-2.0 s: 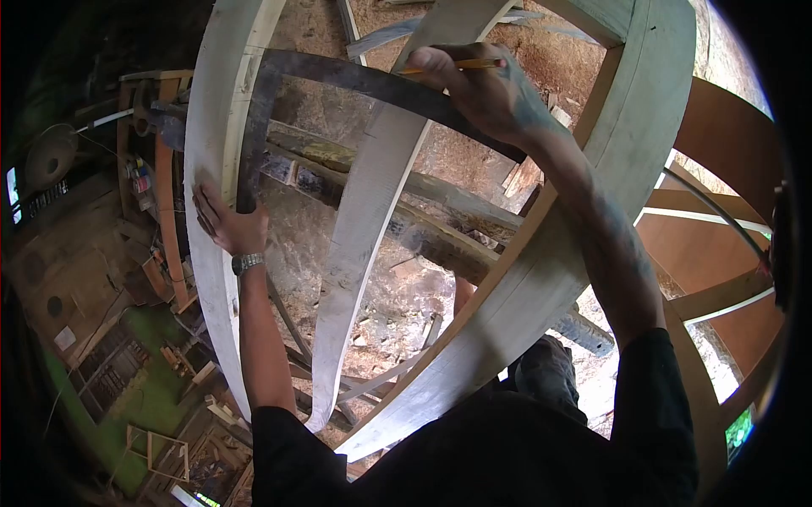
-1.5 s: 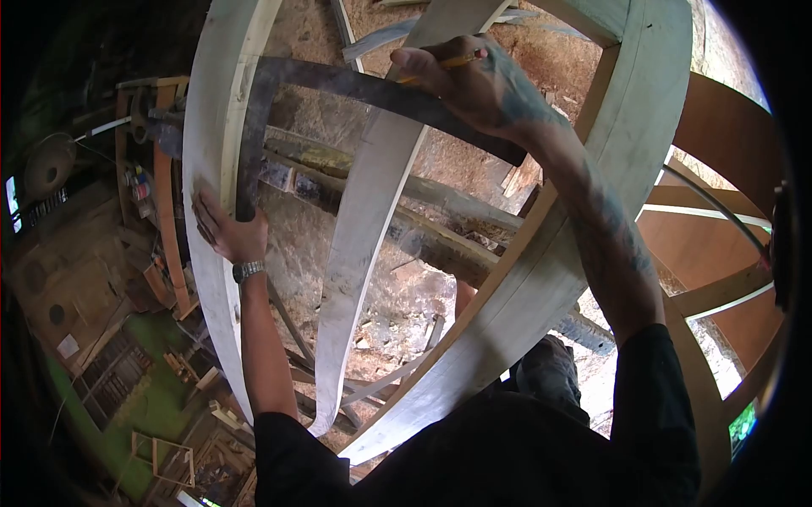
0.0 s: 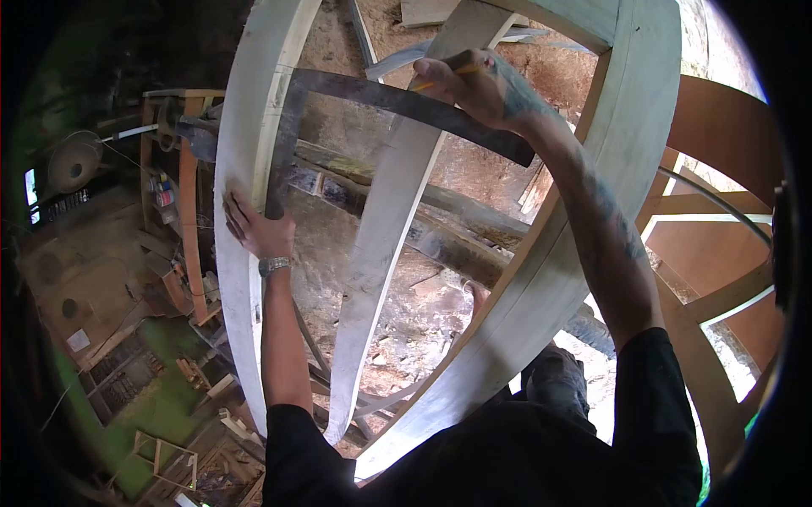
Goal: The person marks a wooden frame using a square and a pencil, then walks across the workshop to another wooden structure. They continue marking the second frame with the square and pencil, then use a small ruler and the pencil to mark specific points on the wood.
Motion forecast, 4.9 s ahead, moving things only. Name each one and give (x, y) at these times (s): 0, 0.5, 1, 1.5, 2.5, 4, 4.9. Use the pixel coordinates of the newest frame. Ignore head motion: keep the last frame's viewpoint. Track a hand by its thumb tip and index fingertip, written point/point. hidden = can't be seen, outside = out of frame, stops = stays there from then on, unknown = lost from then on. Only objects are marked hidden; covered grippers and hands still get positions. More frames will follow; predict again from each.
large steel framing square: (340, 86) (331, 114) (272, 373) (354, 458) (370, 415) (396, 433) (396, 442)
yellow pencil: (450, 74) (646, 270) (687, 363) hidden hidden (587, 416) (698, 344)
left hand: (279, 205)/(231, 187) (252, 240)/(228, 202) (341, 436)/(303, 427) (429, 474)/(401, 472) (383, 451)/(359, 445) (406, 451)/(384, 450) (559, 426)/(559, 418)
right hand: (421, 62)/(429, 76) (704, 243)/(648, 271) (762, 314)/(715, 349) (352, 408)/(369, 392) (431, 432)/(437, 424) (577, 420)/(580, 417) (706, 341)/(688, 337)

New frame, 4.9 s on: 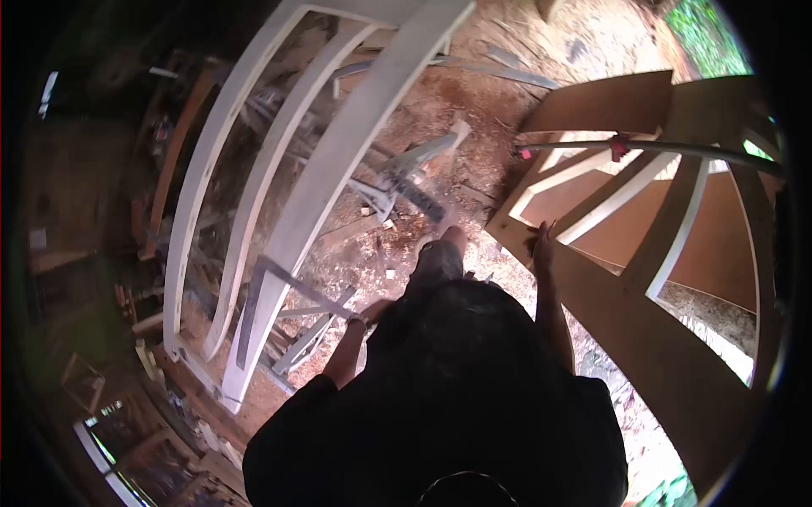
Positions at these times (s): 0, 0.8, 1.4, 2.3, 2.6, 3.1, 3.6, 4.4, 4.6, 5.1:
yellow pencil: (538, 231) (589, 56) outside hidden hidden outside hidden hidden hidden hidden
small try square ruler: hidden hidden hidden hidden outside outside (370, 39) (321, 43) stops
left hand: (398, 310)/(402, 308) (502, 12)/(499, 18) (529, 1)/(519, 5) outside outside outside (386, 54)/(376, 51) (300, 64)/(303, 57) stops
right hand: (544, 222)/(526, 229) (595, 47)/(582, 58) outside outside outside outside outside (411, 5)/(406, 5) (419, 7)/(413, 8) (417, 11)/(413, 12)

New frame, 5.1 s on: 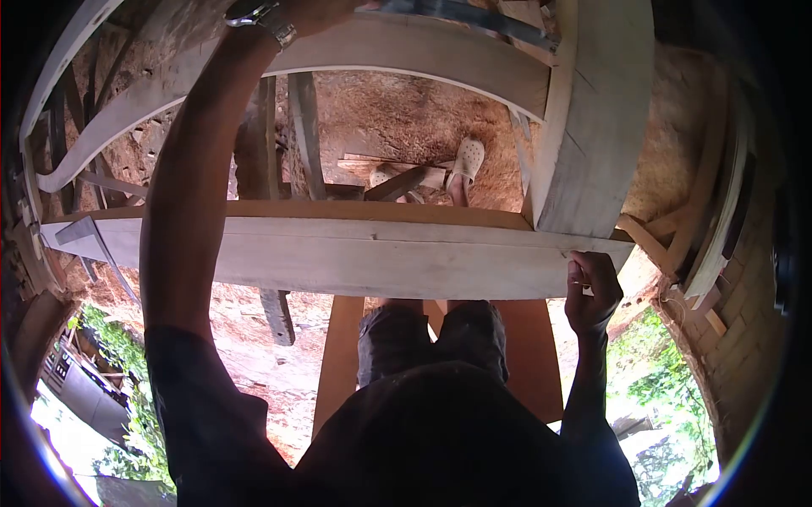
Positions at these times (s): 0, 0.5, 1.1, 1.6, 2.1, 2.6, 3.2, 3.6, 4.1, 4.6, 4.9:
yellow pencil: hidden hidden (461, 51) (473, 43) (460, 33) (457, 27) (452, 21) (452, 21) (457, 20) (462, 19) (308, 30)
small try square ruler: (457, 11) outside (302, 54) (306, 36) (292, 33) (304, 30) (309, 31) (296, 31) (338, 22) (342, 13) (231, 39)
left hand: outside outside (334, 51)/(337, 47) (197, 60)/(199, 68) (199, 60)/(193, 56) (200, 65)/(196, 57) (205, 63)/(199, 57) (197, 63)/(194, 59) (178, 139)/(159, 117) (201, 262)/(160, 236) (123, 218)/(116, 205)
right hand: (576, 263)/(575, 254) (596, 246)/(594, 237) (432, 72)/(438, 77) (435, 58)/(447, 67) (432, 49)/(442, 60) (427, 44)/(442, 53) (425, 40)/(438, 59) (427, 39)/(442, 57) (431, 35)/(447, 57) (433, 25)/(450, 57) (286, 54)/(311, 61)

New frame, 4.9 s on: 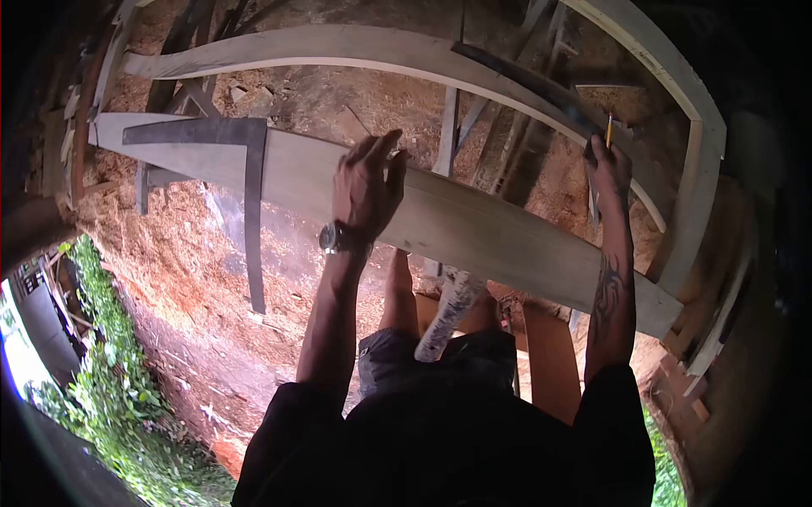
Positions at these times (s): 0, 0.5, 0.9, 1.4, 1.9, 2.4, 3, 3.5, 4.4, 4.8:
yellow pencil: (609, 131) (579, 107) (581, 105) (577, 102) (570, 93) (572, 94) (576, 90) (544, 77) (573, 91) (574, 87)
small try square ruler: (539, 85) (485, 64) (482, 64) (479, 62) (495, 66) (483, 62) (472, 53) (441, 44) (478, 55) (491, 57)
left hand: (400, 152)/(400, 132) (388, 56)/(394, 38) (385, 55)/(393, 41) (386, 56)/(391, 43) (392, 55)/(400, 41) (390, 55)/(398, 42) (383, 56)/(387, 37) (349, 49)/(351, 32) (381, 56)/(392, 35) (383, 55)/(395, 37)
right hand: (592, 134)/(591, 144) (560, 104)/(559, 112) (561, 109)/(562, 117) (559, 105)/(557, 115) (554, 99)/(554, 114) (557, 99)/(558, 114) (561, 94)/(560, 110) (529, 81)/(528, 97) (559, 92)/(558, 109) (558, 89)/(557, 108)

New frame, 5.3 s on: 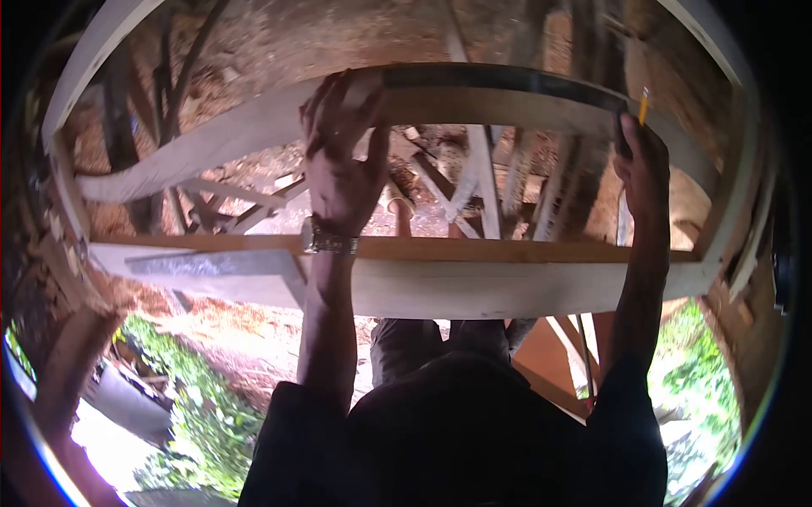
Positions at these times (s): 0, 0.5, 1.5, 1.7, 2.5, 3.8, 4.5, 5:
yellow pencil: (643, 106) (551, 73) (457, 70) (454, 72) (452, 69) (517, 173) (525, 367) (227, 270)
small try square ruler: (520, 80) (383, 78) (286, 99) (286, 100) (286, 98) (388, 81) (541, 297) (186, 208)
left hand: (375, 124)/(380, 87) (282, 149)/(249, 115) (225, 174)/(196, 145) (225, 175)/(195, 146) (228, 172)/(199, 142) (215, 236)/(180, 211) (320, 397)/(314, 395) (163, 312)/(161, 308)
right hand: (622, 112)/(618, 137) (524, 87)/(523, 102) (433, 86)/(441, 98) (429, 86)/(438, 99) (425, 87)/(438, 100) (492, 170)/(483, 168) (513, 363)/(503, 349) (212, 275)/(243, 263)

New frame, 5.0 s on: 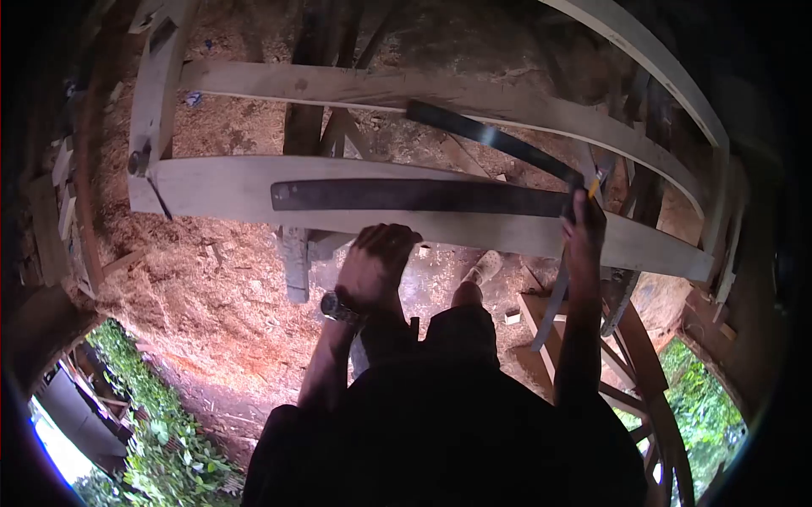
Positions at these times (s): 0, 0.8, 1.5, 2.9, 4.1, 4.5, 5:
yellow pencil: (594, 188) (522, 109) (573, 114) stops
small try square ruler: (501, 141) (438, 87) (485, 96) (495, 96) (485, 96) (493, 96) (494, 96)
left hand: (407, 249)/(418, 239) (346, 98)/(349, 71) (408, 113)/(416, 82) (399, 110)/(409, 84) stops
right hand: (583, 189)/(577, 195) (508, 111)/(505, 130) (562, 117)/(559, 127) (556, 115)/(555, 136) (558, 115)/(560, 128) (555, 114)/(554, 132) (553, 111)/(553, 132)

